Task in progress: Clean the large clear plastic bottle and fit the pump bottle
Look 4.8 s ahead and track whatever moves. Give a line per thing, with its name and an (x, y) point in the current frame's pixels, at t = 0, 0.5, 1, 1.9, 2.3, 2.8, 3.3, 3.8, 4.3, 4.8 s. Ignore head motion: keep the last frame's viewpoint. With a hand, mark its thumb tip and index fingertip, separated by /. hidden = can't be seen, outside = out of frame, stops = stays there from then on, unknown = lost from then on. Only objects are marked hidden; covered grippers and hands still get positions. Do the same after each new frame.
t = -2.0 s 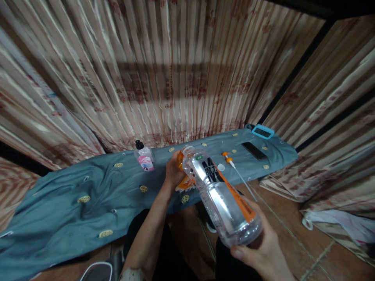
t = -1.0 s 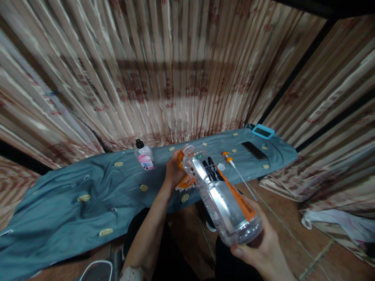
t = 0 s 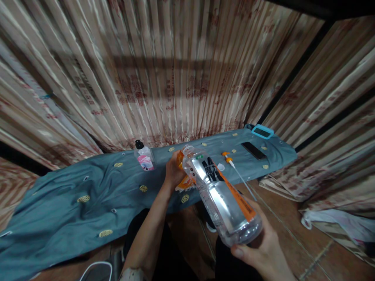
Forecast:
large clear plastic bottle with orange handle: (223, 200) (223, 200) (223, 200) (223, 199) (221, 201) (219, 196) (218, 188) (223, 190) (162, 205) (137, 176)
left hand: (189, 162)/(185, 153) (190, 162)/(185, 154) (190, 163)/(185, 153) (190, 163)/(185, 153) (191, 162)/(186, 152) (191, 162)/(186, 152) (193, 164)/(184, 151) (186, 164)/(170, 147) (159, 209)/(156, 203) (151, 181)/(137, 174)
right hand: (228, 245)/(234, 196) (229, 245)/(235, 200) (228, 246)/(236, 201) (228, 245)/(237, 201) (226, 248)/(232, 198) (237, 241)/(230, 200) (250, 211)/(230, 197) (261, 213)/(228, 204) (183, 214)/(172, 216) (177, 214)/(173, 209)

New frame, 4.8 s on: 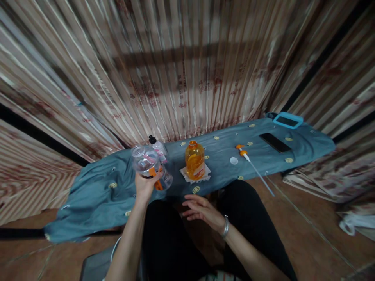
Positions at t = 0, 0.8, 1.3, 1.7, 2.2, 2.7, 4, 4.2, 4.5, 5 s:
orange pump head with white tube: (244, 154) (244, 153) (271, 92) (251, 64) (202, 102) (189, 134) (192, 139) stops
left hand: (163, 171)/(151, 165) (166, 171)/(146, 162) (196, 174)/(177, 156) (203, 170)/(185, 153) (201, 167)/(184, 152) (200, 165)/(186, 151) (200, 166)/(190, 154) unknown
right hand: (187, 201)/(184, 198) (243, 157)/(245, 154) (264, 106)/(265, 103) (239, 73)/(235, 77) (198, 111)/(198, 114) (193, 141)/(192, 136) (189, 148)/(186, 142) stops

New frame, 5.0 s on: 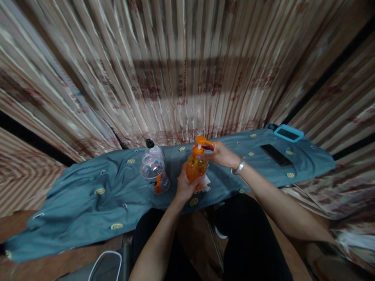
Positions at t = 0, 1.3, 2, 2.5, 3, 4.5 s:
orange pump head with white tube: (199, 148) (198, 149) (198, 150) (198, 150) (197, 149) (189, 149)
white paper tissue: (204, 184) (204, 184) (204, 184) (204, 184) (204, 184) (202, 177)
right hand: (192, 154)/(189, 147) (190, 154)/(189, 149) (192, 154)/(193, 146) (193, 156)/(192, 147) (191, 155)/(190, 149) (199, 173)/(201, 168)

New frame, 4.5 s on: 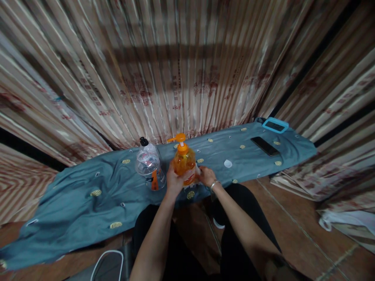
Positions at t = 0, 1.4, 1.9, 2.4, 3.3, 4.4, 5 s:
orange soap bottle: (185, 165) hidden (184, 164) (188, 165) (183, 165) (184, 155) (202, 141)
orange pump head with white tube: (182, 145) hidden (187, 142) (189, 148) (174, 141) (186, 138) (206, 121)
white paper tissue: (197, 172) (182, 158) (192, 153) (185, 151) (200, 175) (197, 180) (197, 180)
right hand: (194, 168)/(195, 164) (173, 172)/(170, 163) (181, 158)/(183, 148) (183, 142)/(180, 140) (187, 158)/(183, 156) (180, 162)/(180, 155) (200, 144)/(202, 141)

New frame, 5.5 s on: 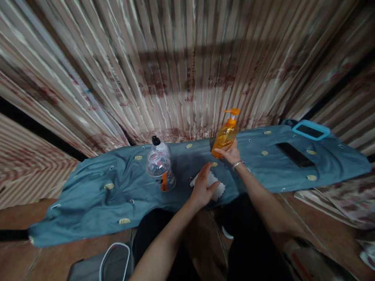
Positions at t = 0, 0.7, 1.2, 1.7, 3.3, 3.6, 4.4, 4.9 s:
white paper tissue: (211, 186) (211, 186) (211, 186) (211, 186) (211, 186) (211, 186) (209, 184) (203, 182)
small white bottle cap: (248, 170) (246, 172) (245, 172) (225, 167) (242, 173) (242, 173) hidden hidden
small pink-labelled bottle with black pump: (161, 148) (161, 148) (161, 148) (161, 148) (160, 148) (178, 147) (224, 166) (224, 166)
left hand: (219, 182)/(214, 164) (169, 174)/(132, 166) (173, 172)/(153, 163) unknown
right hand: (221, 145)/(225, 141) (245, 167)/(249, 163) (242, 172)/(244, 167) (223, 168)/(224, 163) (163, 148)/(163, 142) (175, 145)/(175, 140) (223, 165)/(222, 159) (226, 164)/(226, 158)

